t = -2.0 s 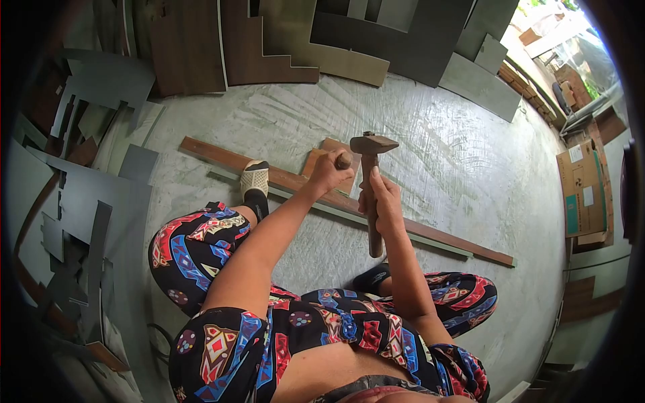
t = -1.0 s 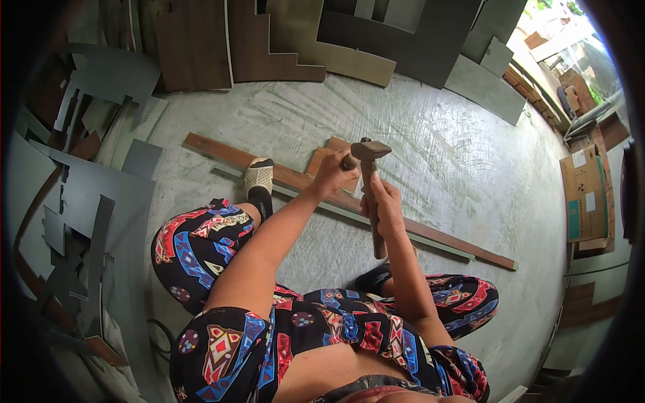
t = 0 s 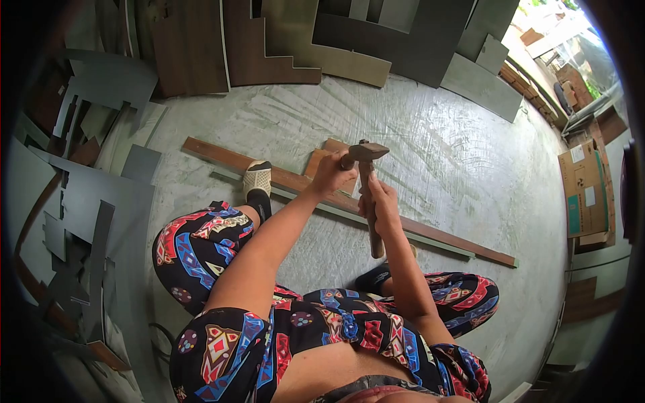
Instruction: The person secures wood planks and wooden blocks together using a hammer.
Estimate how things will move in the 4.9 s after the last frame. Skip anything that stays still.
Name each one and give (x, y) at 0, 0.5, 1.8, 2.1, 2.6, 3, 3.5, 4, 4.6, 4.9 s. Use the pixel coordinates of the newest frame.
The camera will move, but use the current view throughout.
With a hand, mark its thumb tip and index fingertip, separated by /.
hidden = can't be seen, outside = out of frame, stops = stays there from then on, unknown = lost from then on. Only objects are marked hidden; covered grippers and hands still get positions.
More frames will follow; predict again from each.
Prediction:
hammer with wooden handle: (368, 186) (376, 186) (373, 190) (380, 188) (380, 186) (372, 193) (386, 188) (378, 191) (381, 191) (383, 190)
chisel with wooden handle: (344, 165) (348, 167) (348, 169) (349, 168) (350, 169) (348, 169) (352, 171) stops
right hand: (374, 173)/(363, 192) (381, 173)/(371, 192) (378, 178)/(366, 197) (387, 175)/(372, 193) (385, 176)/(371, 195) (379, 179)/(365, 199) (394, 176)/(378, 194) (384, 180)/(370, 199) stops

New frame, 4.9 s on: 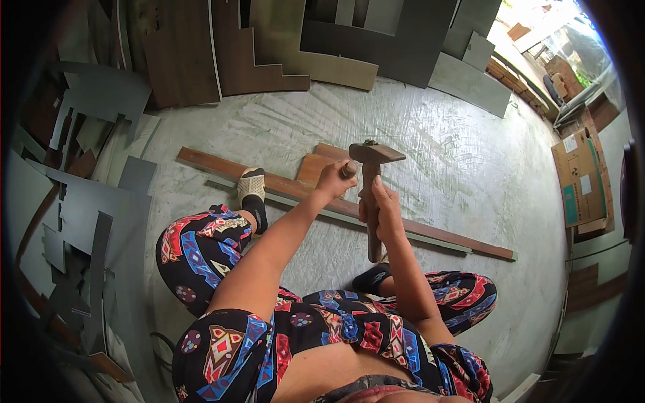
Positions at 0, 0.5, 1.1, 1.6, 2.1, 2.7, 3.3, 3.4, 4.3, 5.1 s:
hammer with wooden handle: (372, 188) (368, 192) (366, 191) (365, 194) (369, 187) (363, 184) (358, 188) (354, 191) (363, 190) (414, 216)
chisel with wooden handle: (346, 172) (347, 174) (345, 173) (344, 173) (332, 169) stops
left hand: (356, 179)/(351, 168) (359, 180)/(354, 168) (358, 180)/(353, 168) (357, 180)/(355, 168) (341, 169)/(337, 165) (340, 172)/(336, 168) (347, 175)/(343, 163) (350, 176)/(346, 164) (347, 173)/(343, 165) (343, 171)/(339, 167)
right hand: (376, 178)/(364, 196) (374, 178)/(363, 198) (372, 179)/(361, 198) (368, 181)/(359, 200) (374, 174)/(362, 194) (368, 173)/(357, 192) (362, 178)/(352, 196) (357, 181)/(349, 199) (372, 177)/(356, 197) (409, 217)/(415, 224)

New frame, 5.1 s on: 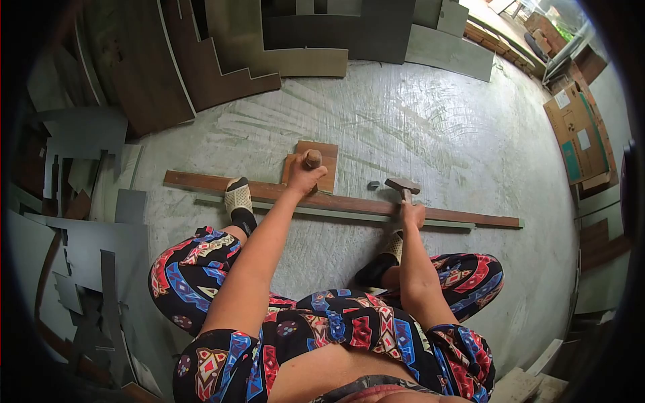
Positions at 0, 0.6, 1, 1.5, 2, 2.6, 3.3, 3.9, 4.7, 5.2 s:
chisel with wooden handle: (312, 165) (329, 172) (337, 186) (362, 192) (346, 203) (351, 200) (378, 169) stops
long brown plank with attached notched board: (326, 201) (326, 201) (326, 201) (326, 201) (326, 201) (326, 201) (329, 211) (329, 211) (333, 210) (345, 202)
left hand: (323, 168)/(318, 165) (335, 178)/(328, 170) (328, 192)/(328, 178) (278, 198)/(274, 184) (301, 165)/(298, 146) (266, 184)/(275, 166) (261, 210)/(268, 187) (266, 199)/(271, 181) (287, 199)/(277, 183) (298, 194)/(301, 171)
right hand: (403, 202)/(411, 208) (377, 162)/(378, 159) (326, 188)/(332, 178) (378, 190)/(379, 192) (348, 220)/(357, 214) (349, 221)/(356, 214) (359, 198)/(366, 209) (360, 198)/(370, 202) (372, 195)/(372, 201) (370, 199)/(375, 196)

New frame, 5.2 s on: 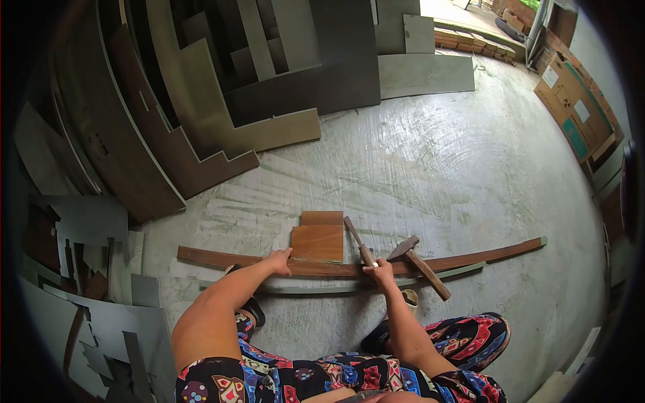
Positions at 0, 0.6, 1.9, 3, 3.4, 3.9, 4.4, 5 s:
hammer with wooden handle: (420, 264) (420, 264) (420, 264) (411, 262) (399, 261) (361, 304) (365, 308) (361, 310)
chisel with wooden handle: (362, 247) (365, 250) (372, 249) (352, 301) stops
long brown plank with attached notched board: (345, 270) (342, 268) (347, 272) (348, 273) (348, 273) (351, 271) (346, 261) (333, 248)
left hand: (291, 277)/(291, 251) (273, 253)/(273, 260) (296, 279)/(289, 258) (297, 281)/(289, 258) (298, 281)/(289, 258) (298, 279)/(289, 258) (296, 267)/(283, 248) (306, 278)/(291, 256)
right hand: (364, 268)/(371, 262) (370, 268)/(375, 261) (372, 270)/(377, 264) (410, 267)/(418, 260) (397, 263)/(404, 264) (356, 309)/(356, 299) (349, 300)/(356, 294) (420, 235)/(416, 236)

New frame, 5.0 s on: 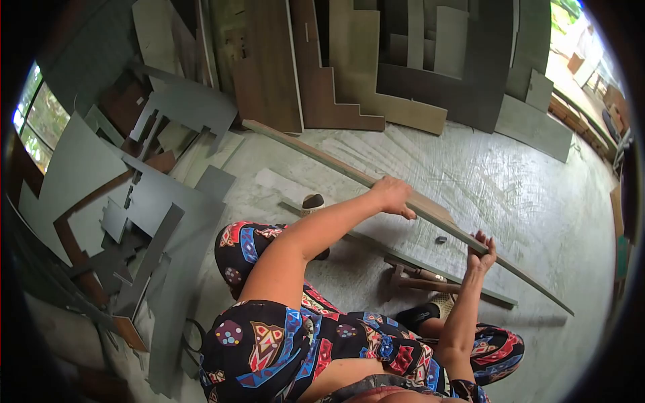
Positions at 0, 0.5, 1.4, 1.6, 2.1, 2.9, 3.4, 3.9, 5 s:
long brown plank with attached notched board: (428, 215) (481, 174) (485, 35) (450, 118) (374, 184) (399, 203) (387, 210) (376, 215) (375, 225)
small dark block: (440, 240) (440, 240) (440, 240) (440, 240) (440, 240) (444, 236) (444, 241) (343, 300) (343, 300)
left hand: (409, 218)/(404, 198) (452, 194)/(437, 167) outside (352, 51)/(372, 56) (341, 166)/(360, 170) (339, 178)/(346, 186) (335, 188)/(348, 196) (340, 197)/(348, 204) (341, 200)/(338, 208)
right hand: (493, 238)/(489, 239) (579, 162)/(577, 151) (422, 16)/outside (414, 108)/(419, 92) (411, 213)/(411, 172) (440, 255)/(440, 249) (439, 255)/(437, 251) (440, 239)/(449, 217) (441, 253)/(444, 250)

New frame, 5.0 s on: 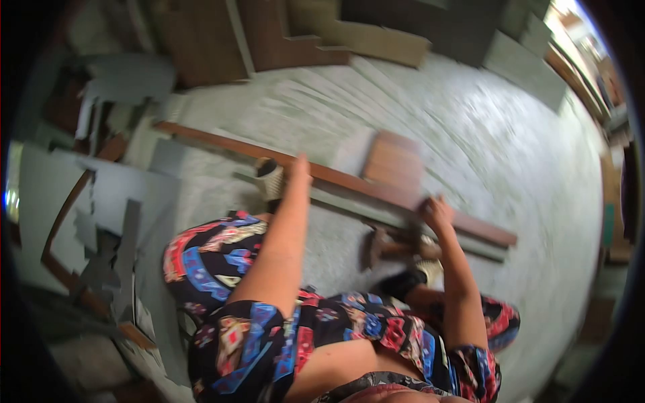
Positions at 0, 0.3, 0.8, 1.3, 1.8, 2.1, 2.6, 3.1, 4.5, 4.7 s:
hammer with wooden handle: (398, 248) (398, 248) (398, 248) (398, 245) (389, 258) (393, 267) (388, 263) (392, 254) (393, 256) (391, 241)
chisel with wooden handle: (402, 234) (402, 234) (402, 234) (402, 234) (404, 235) (395, 234) (402, 209) (375, 159) (372, 171) (367, 169)
long brown plank with attached notched board: (346, 181) (356, 184) (361, 196) (363, 199) (356, 199) stops
left hand: (303, 152)/(302, 161) (339, 168)/(323, 154) (343, 183)/(331, 163) (380, 197)/(382, 177) (413, 241)/(417, 231) (406, 245)/(408, 240) (415, 226)/(421, 211) (384, 163)/(380, 145) (374, 183)/(382, 169) (370, 180)/(377, 166)
right hand: (424, 207)/(428, 203) (421, 212)/(423, 198) (421, 216)/(427, 201) (405, 245)/(402, 235) (379, 251)/(381, 247) (379, 260)/(381, 257) (379, 260)/(381, 256) (384, 258)/(382, 254) (387, 261)/(385, 253) (384, 261)/(388, 247)

